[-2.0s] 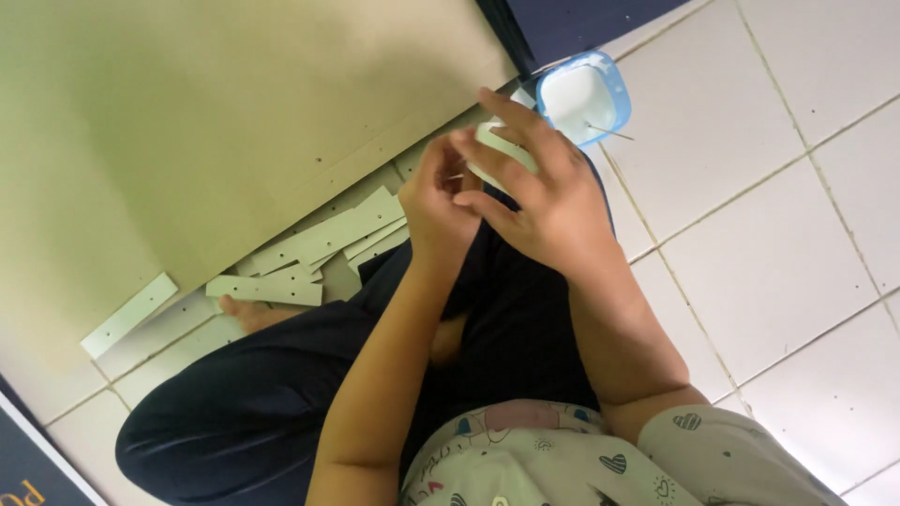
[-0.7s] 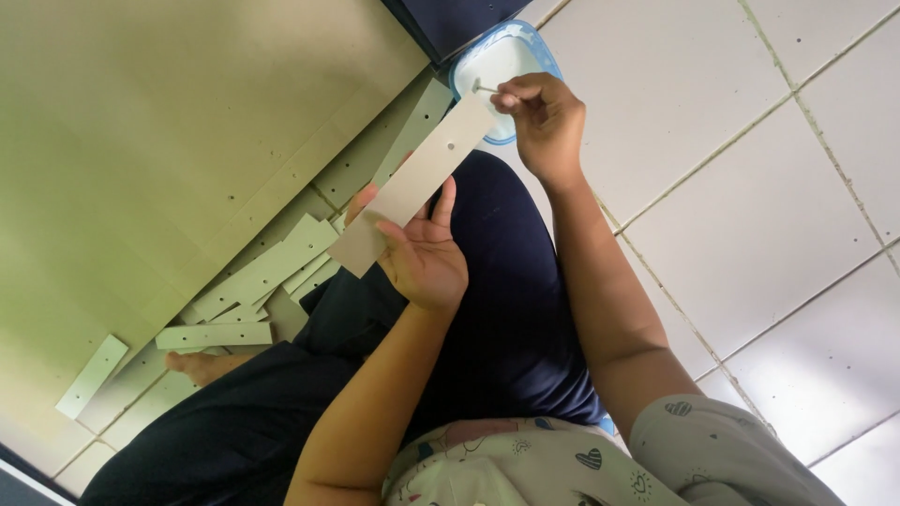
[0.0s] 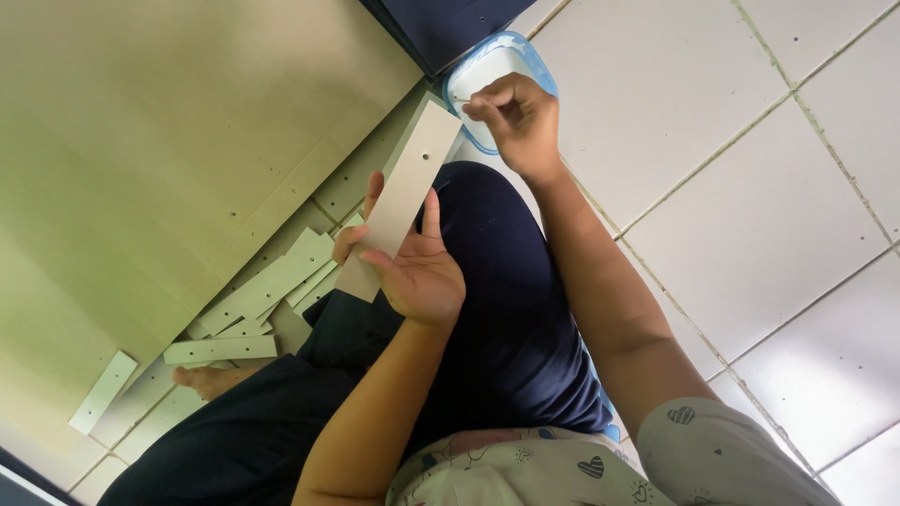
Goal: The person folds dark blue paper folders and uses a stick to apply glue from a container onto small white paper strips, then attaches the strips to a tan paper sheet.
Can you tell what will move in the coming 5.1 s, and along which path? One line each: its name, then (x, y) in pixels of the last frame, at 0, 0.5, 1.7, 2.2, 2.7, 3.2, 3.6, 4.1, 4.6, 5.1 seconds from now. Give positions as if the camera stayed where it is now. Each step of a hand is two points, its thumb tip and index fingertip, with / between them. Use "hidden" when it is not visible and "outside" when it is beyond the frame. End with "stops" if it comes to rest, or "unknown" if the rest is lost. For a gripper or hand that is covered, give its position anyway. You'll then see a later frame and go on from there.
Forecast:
white paper strip with two holes: (401, 200) (414, 203) (448, 216) (447, 207) (444, 206) (458, 220) (465, 223) (470, 221) stops
thin glue applicator stick: (472, 103) (516, 83) (496, 215) (505, 195) (500, 194) (476, 219) (480, 227) (482, 237) (478, 239) (493, 239)
left hand: (362, 253)/(363, 234) (365, 254)/(377, 230) (411, 225)/(420, 191) (409, 233)/(427, 196) (404, 227)/(418, 185) (368, 236)/(426, 208) (409, 241)/(434, 236) (422, 250)/(438, 237) stops
right hand: (472, 100)/(480, 109) (549, 67)/(550, 84) (516, 213)/(522, 231) (543, 195)/(541, 210) (528, 192)/(527, 213) (514, 209)/(518, 223) (496, 212)/(503, 227) (493, 231)/(505, 249) (494, 229)/(509, 242) (489, 275)/(516, 302)

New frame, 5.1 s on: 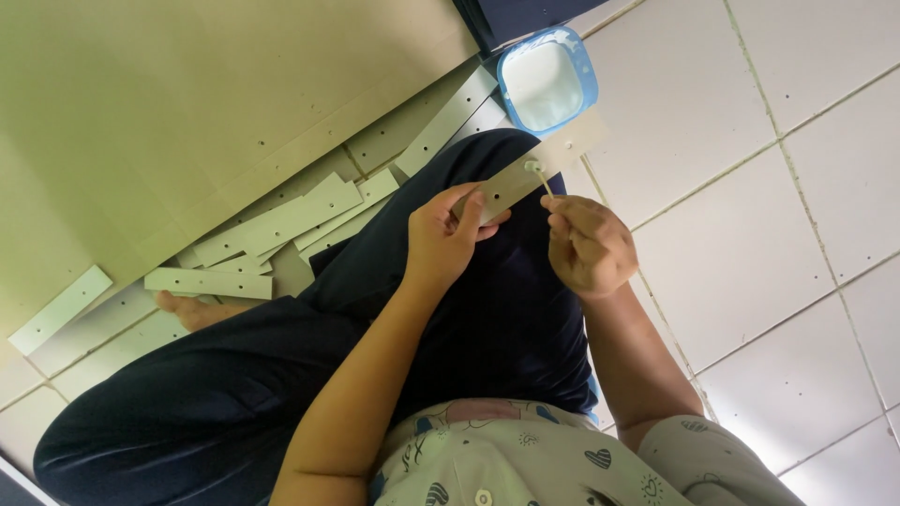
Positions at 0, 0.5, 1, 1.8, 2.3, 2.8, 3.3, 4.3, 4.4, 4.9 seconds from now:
thin glue applicator stick: (547, 190) (506, 222) (550, 178) (554, 177) (550, 184) (560, 172) (538, 174) (577, 154) (554, 172) (564, 164)
right hand: (547, 214)/(566, 245) (483, 242)/(509, 262) (594, 156)/(610, 165) (562, 159)/(587, 168) (570, 171)/(594, 171) (560, 159)/(581, 172) (547, 154)/(569, 162) (601, 125)/(621, 139) (571, 144)/(595, 150) (589, 136)/(613, 146)

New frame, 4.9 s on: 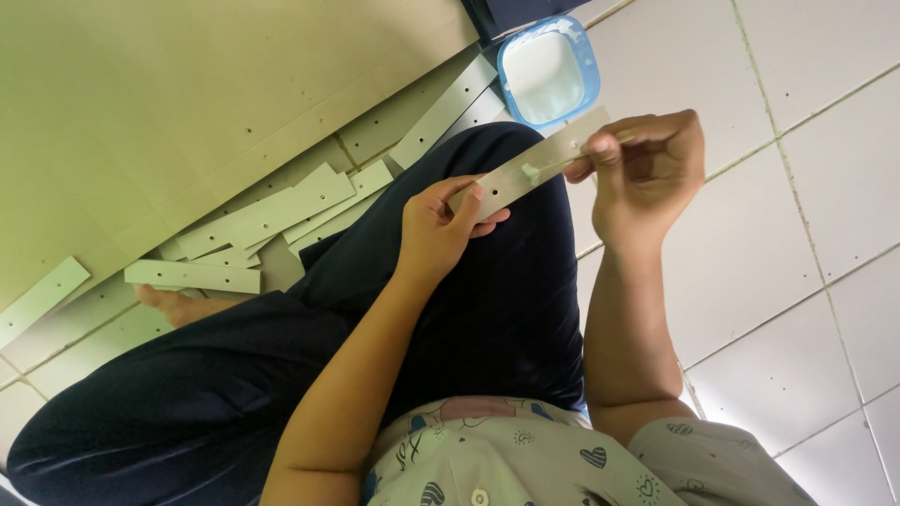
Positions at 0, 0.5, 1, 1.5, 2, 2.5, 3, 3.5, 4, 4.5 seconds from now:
thin glue applicator stick: (572, 159) (612, 134) (559, 145) (535, 155) (575, 141) (599, 134) (592, 146) (544, 160) (600, 122) (563, 147)
right hand: (601, 131)/(624, 142) (646, 94)/(664, 116) (574, 106)/(599, 124) (541, 121)/(566, 133) (601, 104)/(625, 119) (628, 92)/(652, 108) (608, 116)/(636, 128) (545, 138)/(576, 145) (606, 92)/(634, 115) (569, 128)/(604, 134)

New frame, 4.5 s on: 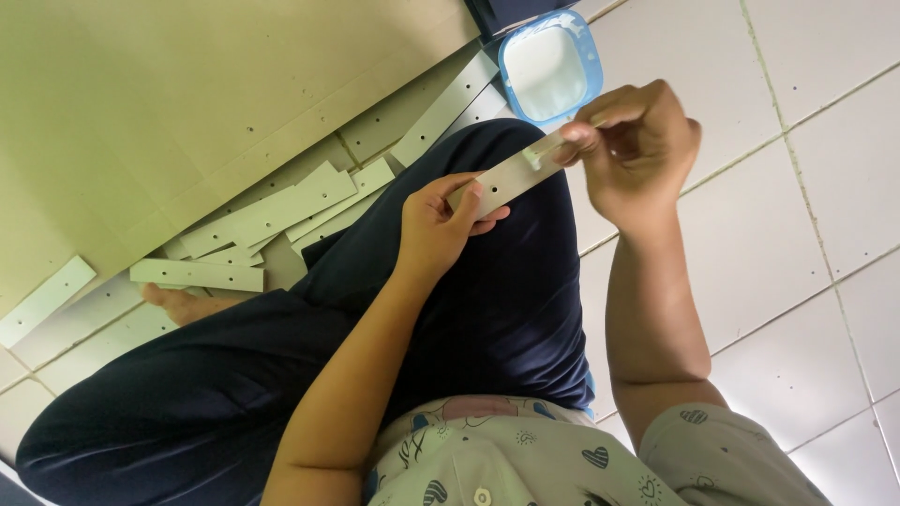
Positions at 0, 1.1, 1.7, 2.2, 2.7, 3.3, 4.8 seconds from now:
white paper strip with two holes: (529, 166) (526, 166) (524, 166) (526, 166) (529, 167) (528, 168) (535, 130)
thin glue applicator stick: (562, 145) (545, 166) (530, 162) (546, 166) (575, 142) (583, 140) (637, 70)
left hand: (479, 185)/(493, 179) (478, 185)/(490, 180) (478, 186)/(490, 180) (476, 185)/(490, 181) (479, 186)/(493, 180) (477, 186)/(492, 180) (482, 142)/(495, 140)
right hand: (568, 125)/(603, 130) (542, 146)/(570, 152) (521, 142)/(550, 147) (565, 138)/(587, 143) (584, 115)/(609, 132) (591, 107)/(624, 126) (678, 55)/(691, 71)

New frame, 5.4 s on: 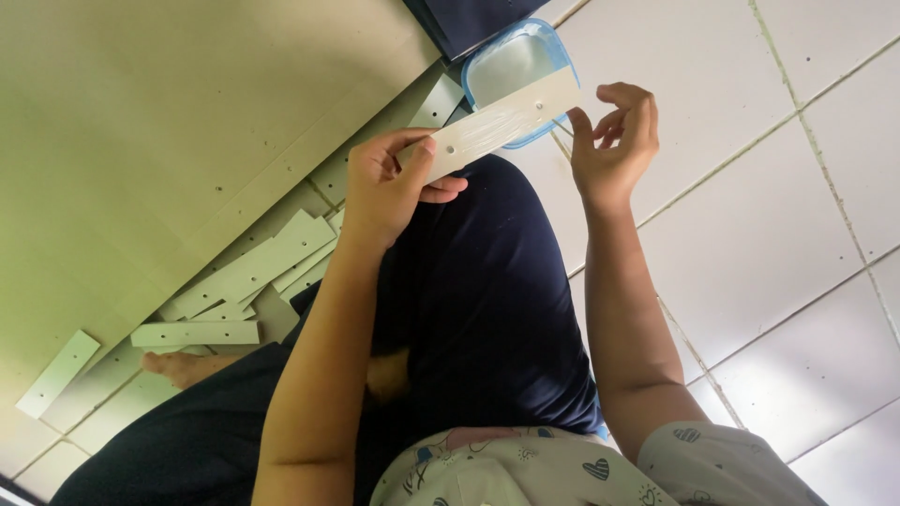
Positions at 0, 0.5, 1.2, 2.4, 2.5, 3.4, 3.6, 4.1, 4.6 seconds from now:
white paper strip with two holes: (494, 126) (459, 169) (104, 291) (261, 194) (259, 193) (259, 193) (260, 193) (239, 191) (170, 157)
left hand: (434, 141)/(449, 138) (375, 192)/(401, 177) (0, 364)/(56, 346) (222, 232)/(214, 235) (221, 233)/(213, 236) (221, 233)/(209, 237) (223, 231)/(211, 236) (186, 226)/(182, 230) (206, 213)/(210, 210)
right hand: (575, 109)/(600, 101) (562, 121)/(562, 139) (210, 228)/(195, 243) (320, 182)/(297, 150) (318, 184)/(290, 150) (313, 171)/(296, 153) (312, 171)/(295, 153) (272, 147)/(267, 123) (223, 174)/(230, 170)

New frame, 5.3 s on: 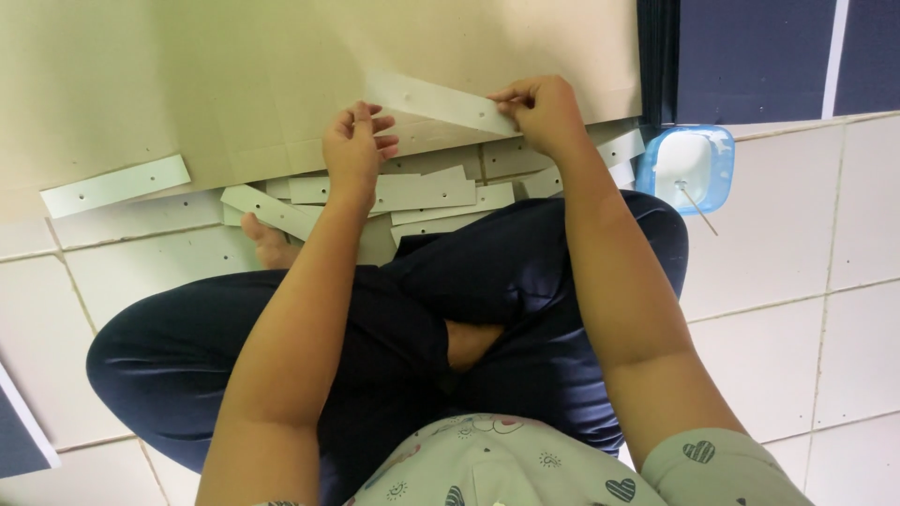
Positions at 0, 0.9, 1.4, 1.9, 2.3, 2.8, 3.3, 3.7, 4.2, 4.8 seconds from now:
white paper strip with two holes: (443, 104) (435, 104) (434, 113) (443, 129) (446, 131) stops
left hand: (359, 103)/(381, 112) (363, 117)/(362, 117) (364, 125)/(365, 126) (376, 137)/(376, 136) (383, 137)/(381, 140) (386, 139)/(382, 147) (403, 154)/(397, 120) (396, 160)/(403, 136) (395, 159)/(402, 139) (383, 161)/(396, 165)
right hand: (504, 107)/(489, 100) (485, 121)/(513, 96) (533, 94)/(513, 87) (499, 142)/(499, 110) (503, 146)/(501, 117) (496, 140)/(496, 119) (497, 141)/(493, 117) (496, 148)/(490, 117) (494, 147)/(489, 119) (488, 150)/(474, 128)

